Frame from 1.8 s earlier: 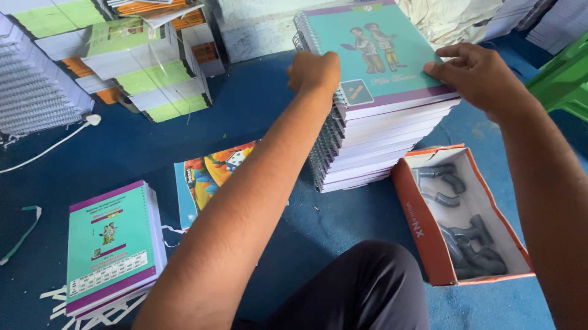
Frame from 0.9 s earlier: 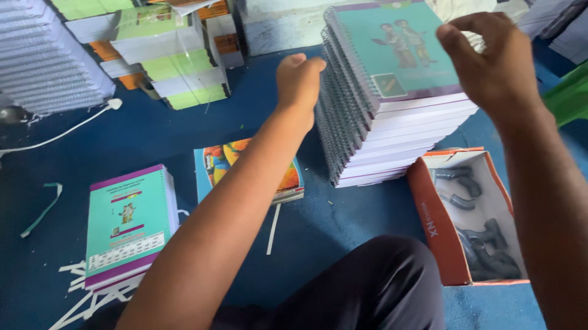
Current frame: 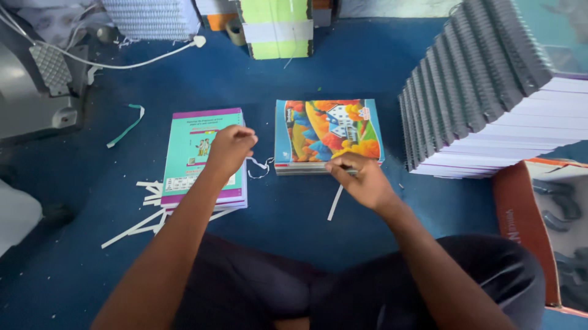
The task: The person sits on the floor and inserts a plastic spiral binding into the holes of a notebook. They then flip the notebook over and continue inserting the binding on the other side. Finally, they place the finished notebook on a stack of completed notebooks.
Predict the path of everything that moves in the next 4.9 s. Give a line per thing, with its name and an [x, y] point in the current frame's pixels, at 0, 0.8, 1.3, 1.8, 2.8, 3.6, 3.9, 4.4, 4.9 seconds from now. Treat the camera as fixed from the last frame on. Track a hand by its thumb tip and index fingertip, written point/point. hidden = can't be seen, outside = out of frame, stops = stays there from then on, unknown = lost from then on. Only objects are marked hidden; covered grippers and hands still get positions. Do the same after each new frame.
teal hole-punched unbound notebook: [202, 154] [202, 154] [202, 154] [202, 154] [200, 153] [200, 153] [193, 156] [263, 138] [296, 155]
left hand: [254, 138]/[254, 135] [247, 200]/[232, 171] [242, 189]/[227, 161] [238, 186]/[224, 152] [234, 184]/[216, 158] [150, 163]/[203, 169] [140, 170]/[203, 160] [192, 146]/[217, 143] [249, 160]/[254, 155]
right hand: [328, 168]/[329, 169] [308, 191]/[308, 191] [302, 191]/[302, 191] [266, 190]/[261, 191] [230, 166]/[224, 169] [210, 136]/[194, 119] [228, 142]/[205, 130] [306, 134]/[277, 122] [338, 169]/[320, 157]

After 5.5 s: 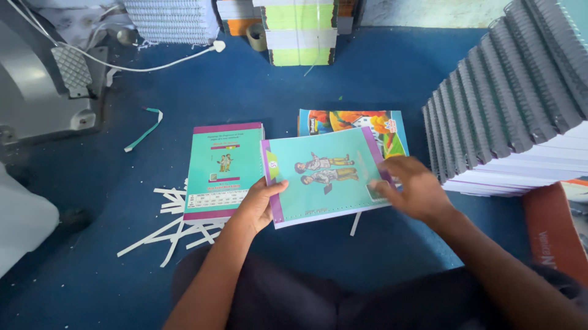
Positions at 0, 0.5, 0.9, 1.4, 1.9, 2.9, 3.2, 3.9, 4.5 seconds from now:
teal hole-punched unbound notebook: [329, 174] [353, 153] [386, 115] [376, 132] [374, 123] [369, 123] [369, 121] [372, 125] [368, 127]
left hand: [286, 183]/[287, 173] [305, 157]/[304, 149] [328, 128]/[326, 110] [324, 139]/[302, 106] [321, 132]/[314, 113] [318, 129]/[307, 112] [316, 129]/[310, 117] [317, 133]/[313, 123] [316, 135]/[309, 123]
right hand: [374, 185]/[383, 165] [404, 143]/[399, 144] [430, 127]/[435, 105] [426, 143]/[423, 118] [423, 130]/[426, 112] [415, 135]/[416, 113] [412, 130]/[415, 113] [432, 138]/[434, 103] [352, 131]/[356, 76]

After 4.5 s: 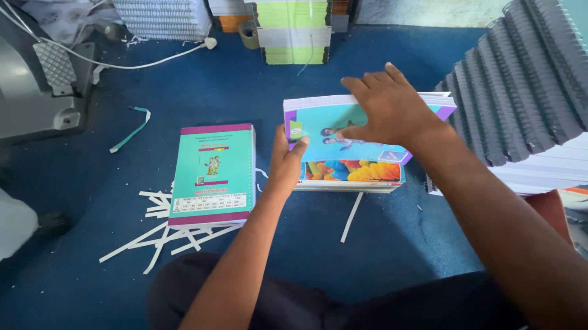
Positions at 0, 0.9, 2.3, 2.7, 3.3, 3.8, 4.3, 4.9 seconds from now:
teal hole-punched unbound notebook: [360, 131] [357, 99] [380, 110] [368, 118] [355, 141] [348, 147] stops
left hand: [307, 138]/[300, 125] [320, 136]/[313, 115] [335, 124]/[326, 110] [337, 136]/[326, 120] [350, 170]/[338, 168] [348, 176]/[335, 171] [347, 175]/[333, 172] [355, 175]/[344, 179]
right hand: [343, 136]/[348, 78] [385, 97]/[381, 86] [405, 114]/[405, 104] [395, 111]/[398, 106] [352, 121]/[354, 96] [341, 129]/[336, 108] [340, 133]/[335, 105] [340, 138]/[338, 132]

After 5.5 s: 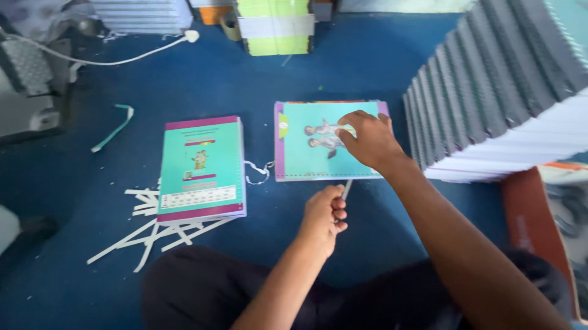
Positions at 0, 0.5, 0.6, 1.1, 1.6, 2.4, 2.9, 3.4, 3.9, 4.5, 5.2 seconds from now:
grey plastic spiral coil: hidden hidden hidden hidden hidden outside [450, 176] [328, 190] [327, 194] [330, 195] [316, 204]
left hand: [340, 188]/[337, 197] [412, 170]/[415, 172] [430, 170]/[432, 174] [452, 178]/[448, 182] [445, 178]/[440, 184] [438, 178]/[437, 183] [448, 192]/[434, 149] [330, 195]/[331, 181] [325, 198]/[330, 193] [320, 200]/[324, 193] [332, 214]/[325, 197]
right hand: [339, 133]/[341, 126] [429, 167]/[420, 162] [465, 173]/[456, 163] [569, 218]/[564, 212] [542, 205]/[539, 216] outside [465, 166]/[463, 180] [340, 203]/[332, 197] [339, 206]/[334, 199] [346, 206]/[340, 199] [340, 211]/[336, 211]

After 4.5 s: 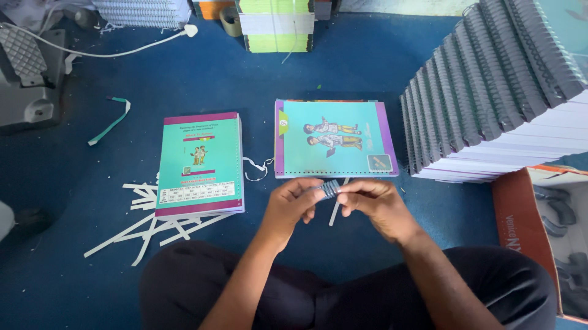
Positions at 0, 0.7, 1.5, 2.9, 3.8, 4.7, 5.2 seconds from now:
grey plastic spiral coil: [328, 189] [315, 197] [331, 182] [273, 163] [303, 164] [318, 167] [326, 170]
left hand: [319, 192]/[322, 186] [330, 207]/[323, 191] [302, 189]/[303, 183] [183, 166]/[184, 173] [258, 163]/[262, 166] [310, 181]/[309, 182] [324, 194]/[323, 188]
right hand: [344, 199]/[338, 192] [338, 204]/[333, 204] [381, 172]/[381, 178] [433, 151]/[434, 156] [399, 146]/[399, 154] [354, 174]/[347, 171] [336, 184]/[329, 179]

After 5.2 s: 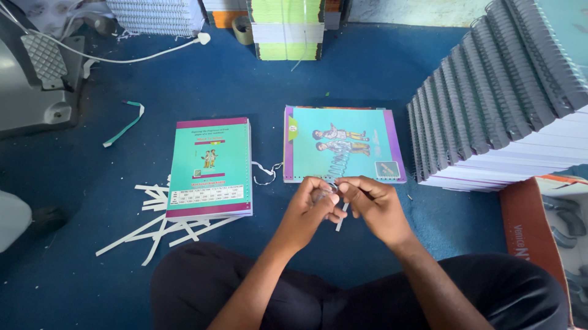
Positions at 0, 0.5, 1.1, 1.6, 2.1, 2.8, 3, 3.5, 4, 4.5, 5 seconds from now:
grey plastic spiral coil: [334, 174] [341, 181] [350, 181] [349, 179] [345, 178] [300, 165] [294, 166] [302, 161] [352, 172] [347, 177] [349, 181]
left hand: [332, 197]/[332, 191] [328, 192]/[321, 187] [307, 194]/[308, 193] [299, 194]/[309, 188] [297, 177]/[297, 183] [169, 169]/[176, 179] [152, 179]/[162, 183] [176, 161]/[182, 165] [316, 191]/[314, 193] [332, 200]/[330, 196] [334, 204]/[334, 197]
right hand: [344, 188]/[337, 183] [356, 180]/[354, 180] [387, 165]/[381, 165] [374, 172]/[370, 174] [367, 177]/[363, 177] [419, 154]/[416, 159] [427, 156]/[424, 159] [424, 155]/[421, 160] [377, 166]/[375, 168] [373, 170]/[377, 160] [342, 202]/[334, 187]

